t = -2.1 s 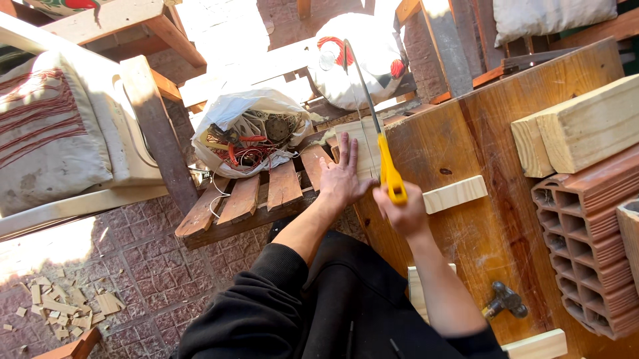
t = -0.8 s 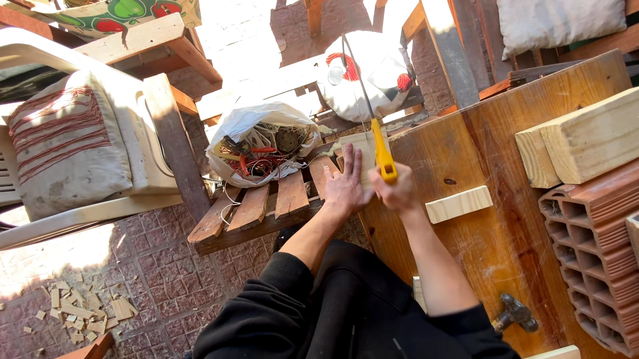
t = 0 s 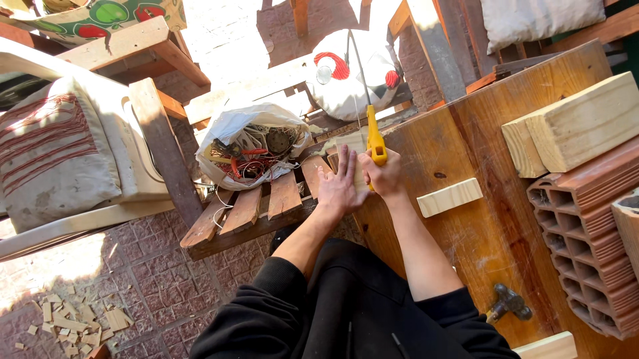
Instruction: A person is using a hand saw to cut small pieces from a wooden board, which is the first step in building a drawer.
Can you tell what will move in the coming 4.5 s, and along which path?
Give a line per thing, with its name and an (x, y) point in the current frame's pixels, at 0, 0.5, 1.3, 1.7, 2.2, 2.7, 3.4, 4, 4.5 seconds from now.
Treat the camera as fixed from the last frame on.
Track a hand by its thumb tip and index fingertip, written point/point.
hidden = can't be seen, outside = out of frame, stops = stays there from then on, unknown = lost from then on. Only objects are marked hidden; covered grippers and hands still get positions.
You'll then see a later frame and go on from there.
hacksaw with yellow handle: (369, 106) (387, 194) (386, 168) (364, 109) (370, 125) (385, 189) (362, 117) (380, 185) (364, 130)
left hand: (372, 191)/(353, 151) (376, 190)/(356, 151) (374, 185)/(350, 146) (369, 186)/(351, 148) (368, 190)/(355, 150) (365, 180)/(346, 140) (363, 174)/(348, 140) (366, 179)/(346, 138) (368, 185)/(348, 145)
right hand: (360, 154)/(363, 166) (382, 260)/(391, 272) (384, 235)/(389, 243) (358, 165)/(364, 180) (362, 180)/(369, 195) (380, 260)/(389, 272) (355, 176)/(360, 186) (378, 254)/(387, 264) (355, 187)/(364, 201)

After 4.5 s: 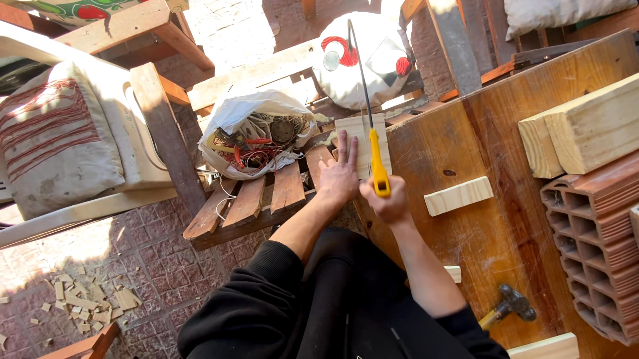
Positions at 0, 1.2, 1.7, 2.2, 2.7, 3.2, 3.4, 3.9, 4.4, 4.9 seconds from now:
hacksaw with yellow handle: (371, 127) (377, 143) (373, 131) (387, 172) (388, 160) (373, 114) (387, 174) (365, 99) (391, 187) (374, 116)
right hand: (361, 187)/(370, 201) (369, 203)/(377, 223) (364, 192)/(372, 208) (377, 230)/(386, 250) (380, 221)/(389, 240) (366, 175)/(374, 192) (379, 234)/(388, 253) (357, 158)/(364, 170) (383, 248)/(393, 258) (366, 176)/(374, 194)

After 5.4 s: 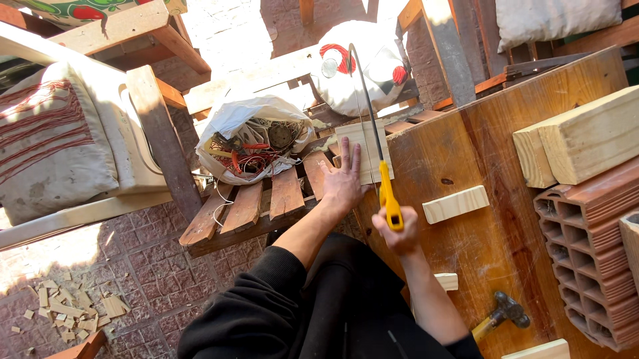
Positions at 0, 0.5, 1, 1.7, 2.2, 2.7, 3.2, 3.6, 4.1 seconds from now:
hacksaw with yellow handle: (381, 159) (387, 174) (394, 210) (370, 102) (367, 85) (374, 120) (383, 150) (391, 195) (374, 135)
right hand: (373, 215)/(381, 231) (382, 235)/(390, 255) (388, 277)/(400, 289) (363, 159)/(368, 169) (365, 132)/(368, 144) (365, 176)/(371, 189) (373, 207)/(382, 223) (381, 256)/(392, 271) (372, 194)/(383, 212)

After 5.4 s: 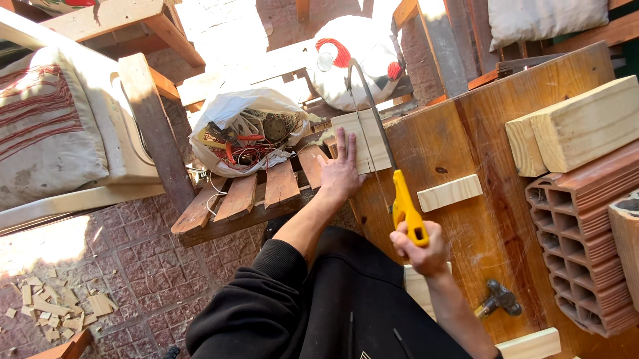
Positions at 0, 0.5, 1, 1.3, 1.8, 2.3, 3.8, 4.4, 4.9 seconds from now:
hacksaw with yellow handle: (394, 168) (363, 88) (375, 139) (391, 192) (398, 131) (366, 84) (394, 151) (378, 107) (393, 209)
right hand: (388, 236)/(397, 253) (361, 144)/(373, 161) (368, 194)/(375, 210) (384, 252)/(395, 271) (400, 189)/(413, 210) (362, 141)/(370, 157) (392, 211)/(400, 231) (365, 167)/(373, 183) (382, 269)/(396, 282)

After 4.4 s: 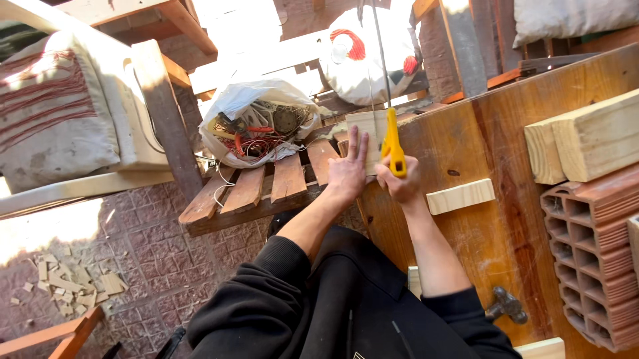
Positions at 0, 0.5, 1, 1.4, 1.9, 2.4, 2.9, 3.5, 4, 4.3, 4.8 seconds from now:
hacksaw with yellow handle: (389, 107) (399, 212) (402, 119) (389, 91) (398, 204) (461, 189) (445, 257) (435, 263) stops
small square pine board: (372, 143) (374, 144) (373, 142) (371, 142) (374, 143) (375, 155) (374, 154) (378, 155) stops
left hand: (374, 179)/(364, 136) (381, 179)/(366, 135) (381, 183)/(365, 138) (379, 180)/(366, 136) (381, 181)/(365, 137) (375, 193)/(364, 146) (380, 161)/(361, 115) (378, 130)/(368, 105) (360, 99)/(346, 98) (337, 86)/(327, 93) (372, 144)/(352, 126)
right hand: (373, 167)/(381, 184) (386, 273)/(399, 286) (394, 177)/(404, 199) (376, 148)/(381, 165) (389, 263)/(396, 280) (434, 263)/(442, 282) (433, 327)/(448, 341) (423, 329)/(438, 339) (426, 328)/(440, 339) stops

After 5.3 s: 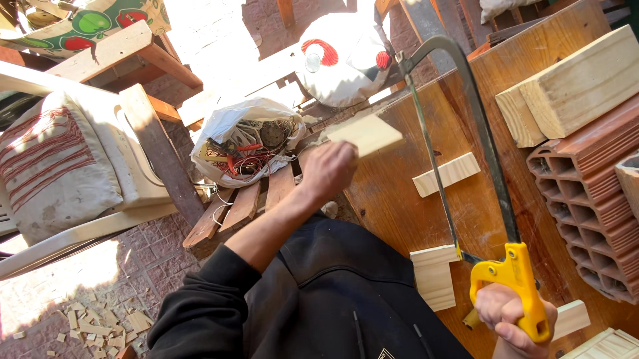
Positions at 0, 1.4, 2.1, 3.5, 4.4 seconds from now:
hacksaw with yellow handle: (494, 219) (414, 214) (398, 195) (423, 190) (423, 189)
small square pine board: (364, 137) (362, 163) (360, 160) (357, 153) (358, 154)
left hand: (352, 153)/(350, 154) (347, 193)/(358, 179) (344, 188)/(357, 173) (337, 167)/(351, 156) (338, 169)/(349, 160)
right hand: (501, 332)/(508, 331) (419, 292)/(434, 298) (401, 271)/(409, 275) (415, 268)/(420, 270) (418, 265)/(420, 271)

